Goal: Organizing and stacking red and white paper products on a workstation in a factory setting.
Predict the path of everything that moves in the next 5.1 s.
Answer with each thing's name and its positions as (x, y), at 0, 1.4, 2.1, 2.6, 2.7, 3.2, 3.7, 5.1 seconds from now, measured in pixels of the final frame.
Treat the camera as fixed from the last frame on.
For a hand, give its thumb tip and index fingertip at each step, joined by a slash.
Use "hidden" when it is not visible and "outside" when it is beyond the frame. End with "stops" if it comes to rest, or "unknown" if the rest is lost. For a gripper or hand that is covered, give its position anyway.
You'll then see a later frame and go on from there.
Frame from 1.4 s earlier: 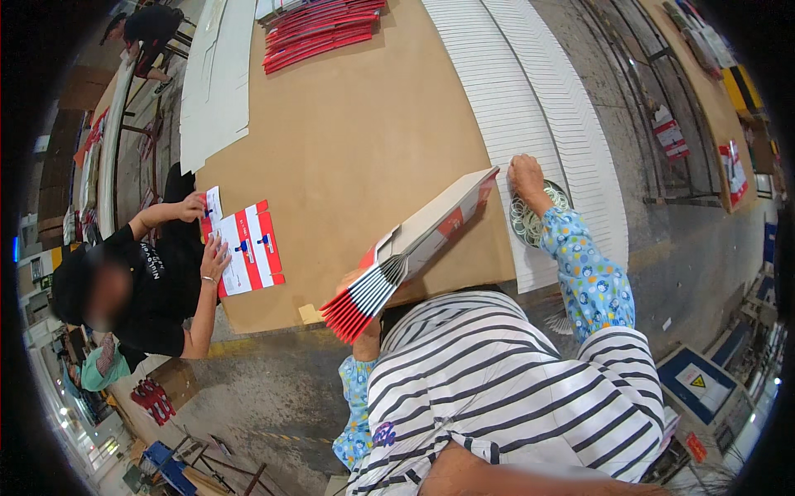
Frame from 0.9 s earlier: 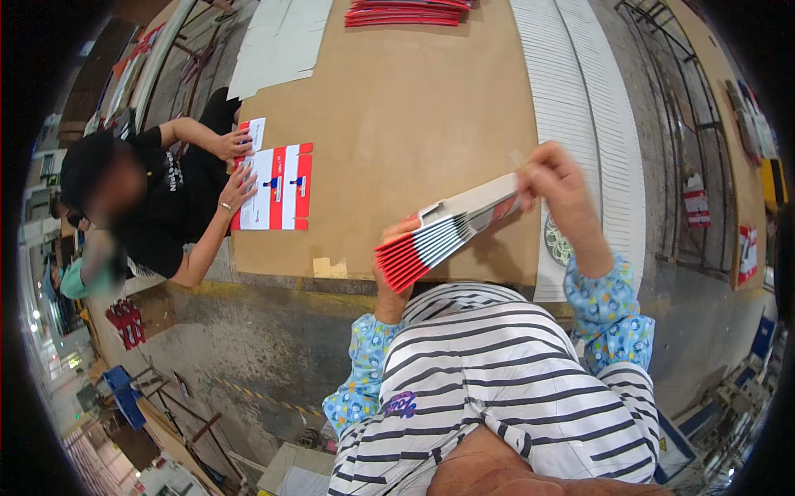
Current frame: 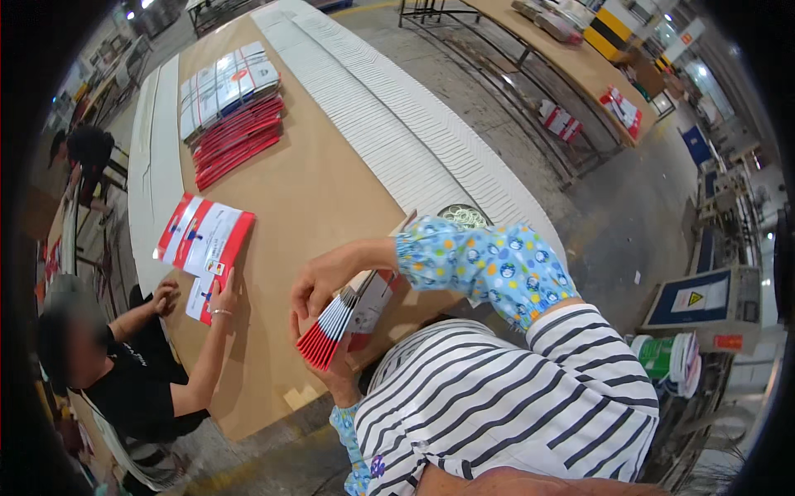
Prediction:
first bundle of red and white flat cartons: (354, 305) (342, 309) (348, 311) (349, 304) (358, 298) (428, 257) (536, 274) (559, 170)
rubber band: hidden (313, 342) hidden hidden hidden (376, 233) (518, 216) hidden
left hand: (351, 326)/(303, 311) (354, 317)/(329, 302) (349, 322)/(322, 305) (361, 326)/(324, 291) (366, 327)/(334, 292) (390, 293)/(378, 260) (510, 280)/(504, 258) (535, 171)/(527, 164)
right hand: (312, 314)/(306, 315) (364, 350)/(361, 352) (381, 288)/(369, 270) (364, 289)/(357, 282) (370, 283)/(363, 276) (585, 194)/(567, 182) (594, 299)/(589, 290) (595, 205)/(586, 196)

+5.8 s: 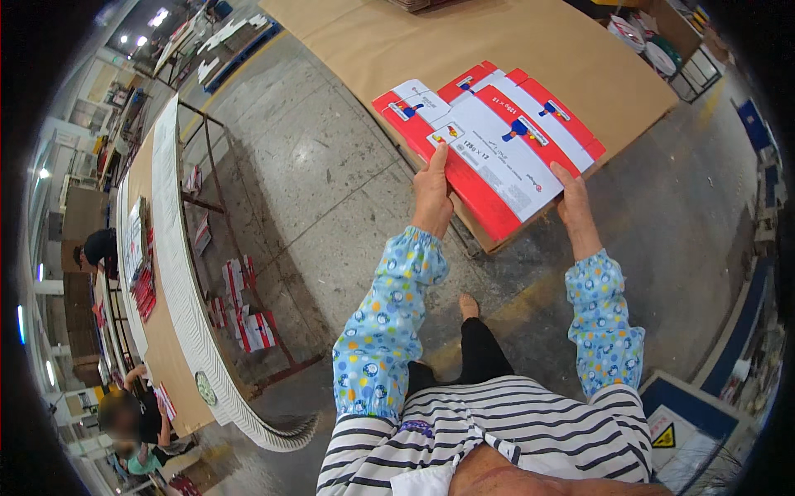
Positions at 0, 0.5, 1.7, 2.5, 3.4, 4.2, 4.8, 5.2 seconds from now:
first bundle of red and white flat cartons: (494, 151) (486, 158) (494, 179) (516, 256) stops
left hand: (441, 145)/(448, 146) (453, 165)/(457, 171) (500, 200)/(488, 201) (458, 386)/(456, 386) (404, 445)/(404, 443) (287, 373)/(286, 370) (270, 352)/(278, 348) (255, 295)/(274, 291)
right hand: (553, 164)/(552, 153) (555, 177)/(552, 178) (539, 146)/(530, 136) (453, 249)/(450, 245) (393, 392)/(394, 388) (331, 376)/(330, 369) (287, 328)/(292, 322) (288, 283)/(296, 276)

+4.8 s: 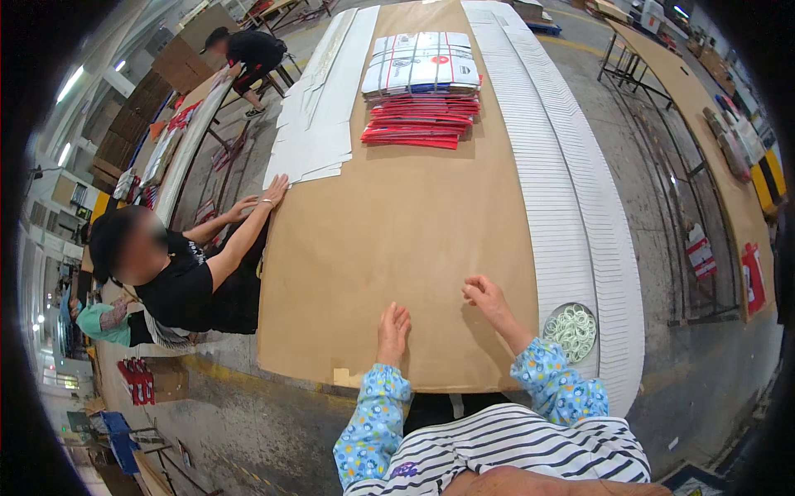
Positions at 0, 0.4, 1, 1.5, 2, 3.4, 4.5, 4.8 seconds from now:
second bundle of red and white flat cartons: (414, 134) (414, 134) (414, 134) (405, 159) (418, 164) (362, 287) (381, 332) (386, 334)
left hand: (392, 305)/(396, 304) (422, 232)/(428, 241) (427, 173)/(432, 186) (421, 154)/(422, 167) (440, 169)/(437, 173) (414, 351)/(394, 316) (401, 339)/(406, 323) (425, 341)/(412, 316)
right hand: (467, 287)/(466, 284) (503, 241)/(503, 240) (520, 171)/(524, 176) (492, 172)/(503, 175) (523, 147)/(526, 140) (407, 322)/(425, 243) (474, 328)/(465, 296) (483, 285)/(476, 284)

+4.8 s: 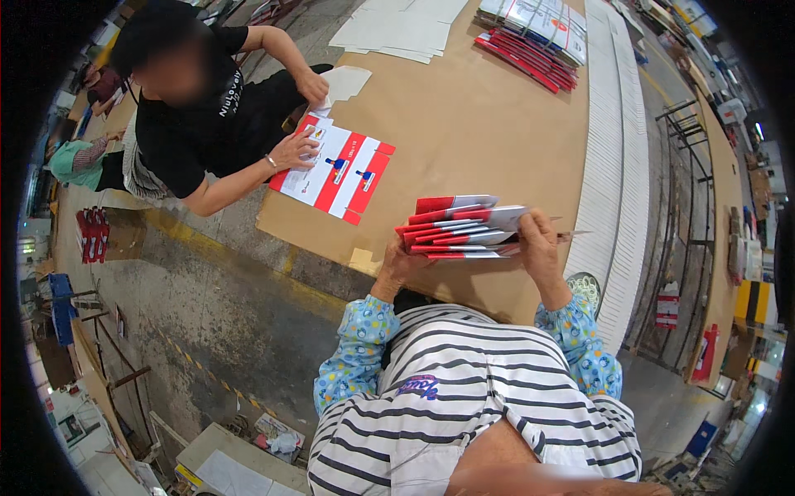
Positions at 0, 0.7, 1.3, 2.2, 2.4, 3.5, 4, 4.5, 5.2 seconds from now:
second bundle of red and white flat cartons: (463, 233) (466, 275) (483, 267) (483, 257) (476, 247) (477, 245) (486, 247) stops
left hand: (435, 253)/(429, 222) (428, 259)/(426, 233) (450, 270)/(431, 226) (466, 291)/(442, 237) (456, 272)/(436, 226) (450, 252)/(442, 225) (455, 249)/(443, 227) (450, 258)/(448, 243) (463, 244)/(459, 226)
right hand: (521, 220)/(512, 216) (573, 187)/(573, 192) (528, 243)/(511, 241) (483, 277)/(489, 250) (474, 264)/(484, 233) (459, 279)/(500, 205) (413, 228)/(442, 233) (417, 244)/(440, 247) (498, 271)/(506, 245)

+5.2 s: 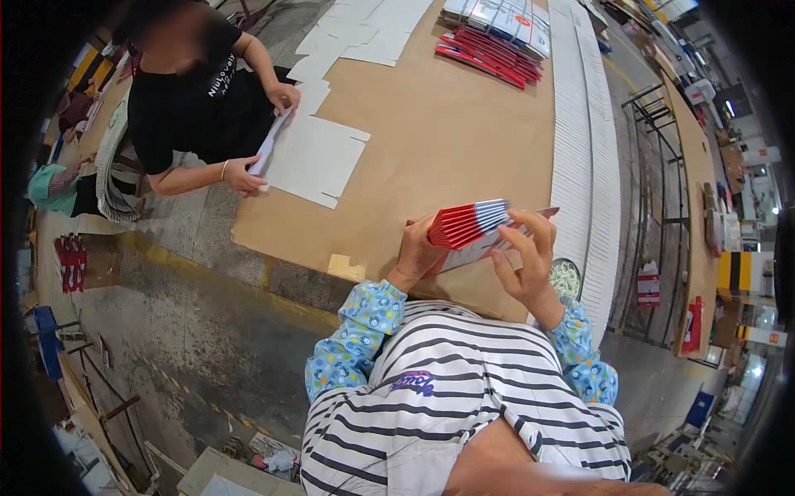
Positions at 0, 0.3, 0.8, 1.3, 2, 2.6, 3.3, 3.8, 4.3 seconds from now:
second bundle of red and white flat cartons: (478, 232) (477, 231) (478, 231) (479, 237) (469, 240) (472, 241) (449, 256) (444, 276) (444, 276)
left hand: (455, 234)/(451, 218) (454, 236)/(451, 218) (454, 232)/(452, 217) (461, 240)/(458, 224) (458, 245)/(455, 229) (453, 260)/(451, 244) (404, 231)/(398, 224) (396, 260)/(384, 248) (402, 266)/(390, 250)
right hand: (495, 250)/(502, 227) (488, 253)/(486, 232) (489, 256)/(487, 244) (489, 262)/(491, 246) (478, 257)/(480, 247) (452, 253)/(471, 258) (544, 106)/(547, 107) (528, 94)/(535, 86) (549, 80)/(545, 76)

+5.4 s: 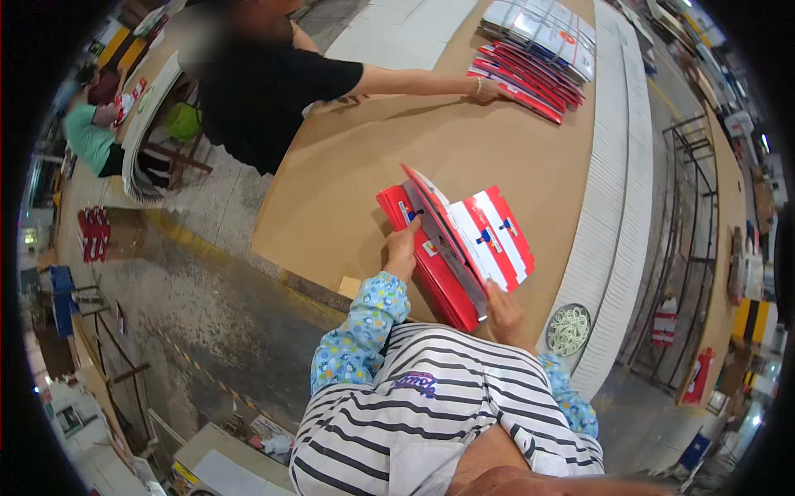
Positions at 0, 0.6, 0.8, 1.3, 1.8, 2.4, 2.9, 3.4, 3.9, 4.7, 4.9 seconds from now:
second bundle of red and white flat cartons: (441, 260) (442, 262) (442, 264) (465, 251) (493, 237) (503, 262) (500, 237) (483, 244) (482, 257) stops
single red and white flat carton: (457, 236) (456, 249) (469, 250) (469, 250) hidden hidden hidden hidden hidden hidden hidden
left hand: (419, 217)/(416, 215) (417, 220)/(416, 231) (414, 217)/(418, 224) (427, 227)/(419, 222) (471, 247)/(466, 216) (482, 270)/(469, 240) (472, 213)/(459, 205) (432, 231)/(427, 234) (420, 258)/(398, 252) (451, 268)/(448, 236) (452, 269)/(447, 236)
right hand: (497, 303)/(497, 283) (489, 308)/(484, 286) (475, 314)/(465, 290) (468, 325)/(460, 302) (494, 242)/(523, 210) (486, 270)/(502, 250) (483, 213)/(500, 191) (453, 303)/(464, 267) (457, 300)/(459, 278) (453, 317)/(450, 292) (454, 319)/(449, 296)

